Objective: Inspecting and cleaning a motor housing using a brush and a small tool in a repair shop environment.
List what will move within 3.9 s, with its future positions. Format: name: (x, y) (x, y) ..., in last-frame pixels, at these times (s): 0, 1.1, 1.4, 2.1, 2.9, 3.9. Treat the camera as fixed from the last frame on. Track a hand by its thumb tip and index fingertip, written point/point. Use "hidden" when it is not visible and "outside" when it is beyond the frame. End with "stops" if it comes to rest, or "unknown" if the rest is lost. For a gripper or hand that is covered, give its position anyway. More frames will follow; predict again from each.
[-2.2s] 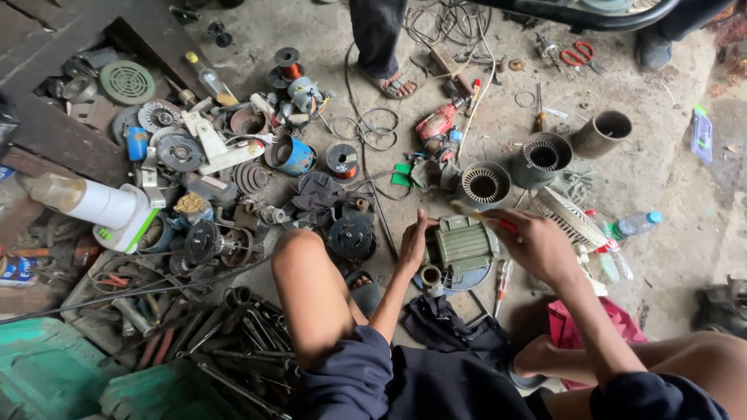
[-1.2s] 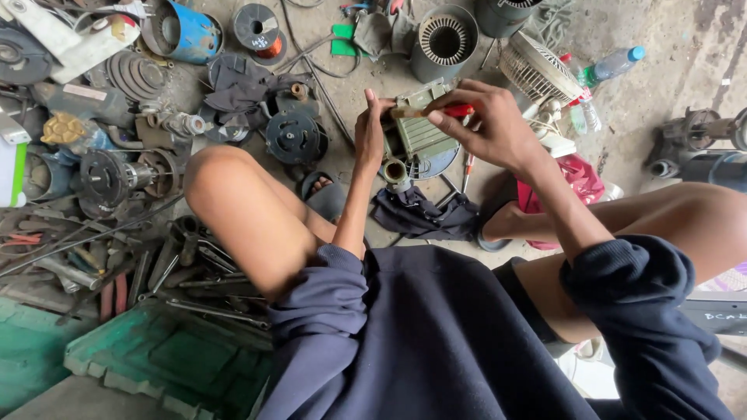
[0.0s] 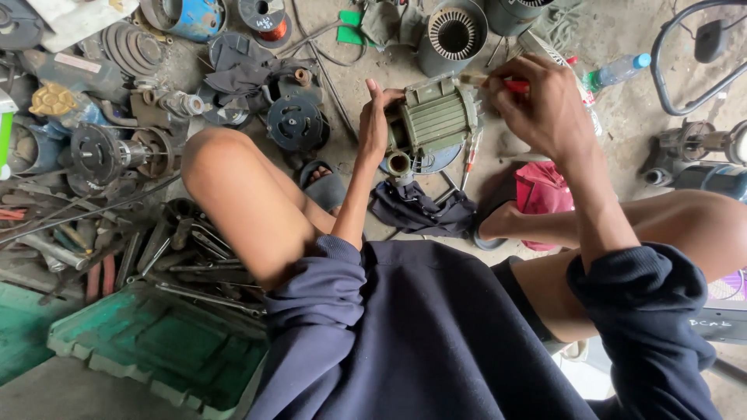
red-tipped paintbrush: (490, 83) (490, 115) (476, 126) (494, 103) (519, 84) (533, 128)
right hand: (501, 92)/(495, 79) (504, 121)/(507, 115) (490, 131)/(488, 118) (503, 113)/(496, 94) (526, 86)/(526, 75) (561, 130)/(548, 129)

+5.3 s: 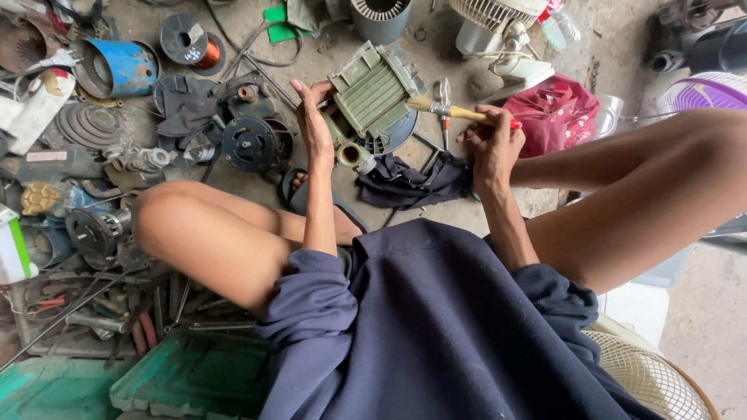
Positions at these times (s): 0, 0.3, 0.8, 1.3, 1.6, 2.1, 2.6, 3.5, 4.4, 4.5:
red-tipped paintbrush: (462, 113) (465, 112) (459, 115) (457, 122) (449, 126) (458, 118) (460, 115) (458, 114) (418, 88) (388, 118)
right hand: (492, 109)/(479, 107) (500, 109)/(485, 108) (482, 116)/(479, 109) (466, 133)/(473, 135) (458, 138)/(466, 139) (468, 126)/(474, 131) (471, 122)/(483, 127) (471, 131)/(484, 117) (406, 83)/(419, 83) (375, 121)/(383, 117)

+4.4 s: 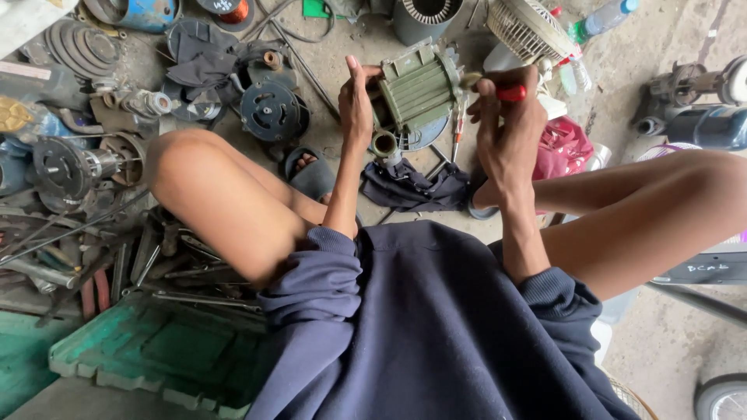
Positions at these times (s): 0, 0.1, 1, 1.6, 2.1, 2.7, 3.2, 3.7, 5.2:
red-tipped paintbrush: (490, 86) (448, 112) (462, 137) (492, 139) (462, 147) (475, 138) (466, 139) (462, 138) (484, 138)
right hand: (480, 79)/(491, 83) (435, 112)/(443, 109) (474, 146)/(477, 143) (523, 143)/(510, 146) (488, 149)/(481, 156) (494, 146)/(488, 151) (492, 146)/(485, 151) (490, 142)/(482, 149) (510, 145)/(501, 154)

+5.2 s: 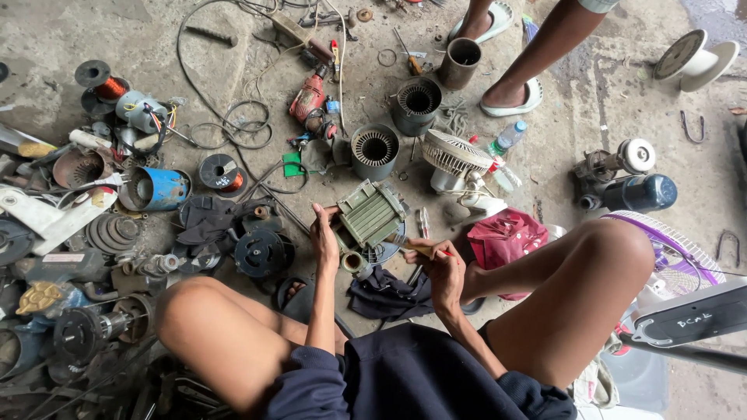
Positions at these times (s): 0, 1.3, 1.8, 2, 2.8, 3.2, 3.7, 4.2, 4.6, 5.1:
red-tipped paintbrush: (420, 249) (416, 247) (412, 247) (413, 248) (420, 243) (410, 247) (405, 225) (388, 233) (389, 236) (408, 225)
right hand: (441, 250)/(437, 259) (440, 247)/(436, 258) (438, 247)/(433, 258) (436, 248)/(431, 258) (442, 245)/(437, 255) (439, 244)/(433, 257) (428, 220)/(419, 233) (393, 239)/(392, 242) (402, 237)/(400, 242) (411, 228)/(416, 229)

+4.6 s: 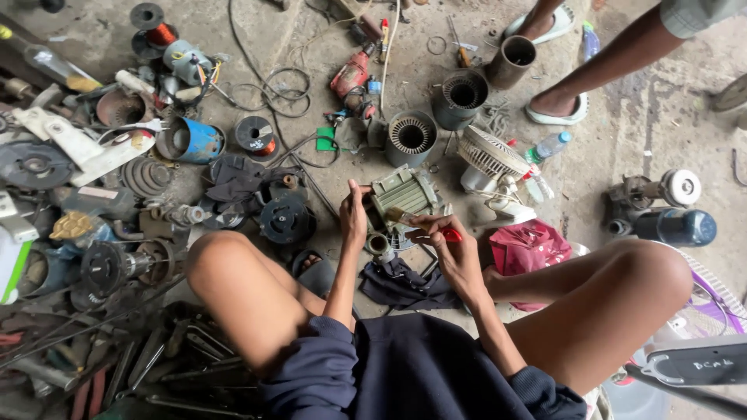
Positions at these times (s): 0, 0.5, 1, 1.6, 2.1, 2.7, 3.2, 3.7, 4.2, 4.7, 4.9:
red-tipped paintbrush: (420, 223) (441, 215) (452, 210) (428, 221) (453, 212) (429, 222) (454, 212) (429, 229) (451, 217) (431, 222) (446, 215)
right hand: (434, 226)/(430, 232) (444, 219)/(448, 221) (451, 219)/(450, 220) (440, 226)/(437, 231) (448, 221)/(451, 224) (433, 226)/(433, 231) (448, 219)/(447, 220) (427, 230)/(428, 235) (441, 221)/(440, 223) (427, 228)/(427, 234) (437, 219)/(436, 222)

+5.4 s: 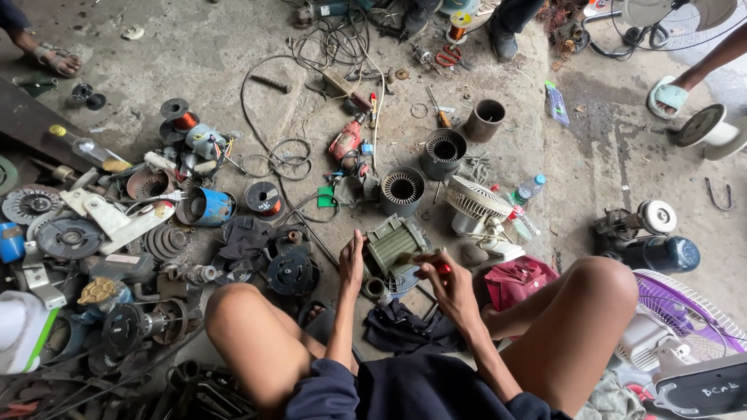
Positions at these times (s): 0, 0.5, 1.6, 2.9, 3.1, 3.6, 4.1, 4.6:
red-tipped paintbrush: (423, 260) (420, 262) (417, 265) (435, 258) (434, 260) (425, 240) (420, 208) (433, 230)
green ribbed motor housing: (394, 245) (395, 245) (396, 245) (397, 245) (397, 246) (395, 242) (391, 219) (397, 226)
left hand: (356, 232)/(368, 238) (369, 234)/(373, 240) (373, 237)/(372, 238) (376, 239)/(374, 241) (375, 237)/(372, 239) (378, 219)/(367, 221) (384, 230)/(365, 218) (380, 272)/(371, 282)
right hand: (420, 262)/(419, 264) (429, 259)/(422, 269) (424, 265)/(422, 270) (432, 262)/(432, 264) (442, 262)/(435, 269) (425, 243)/(423, 244) (413, 201)/(415, 217) (424, 238)/(418, 222)

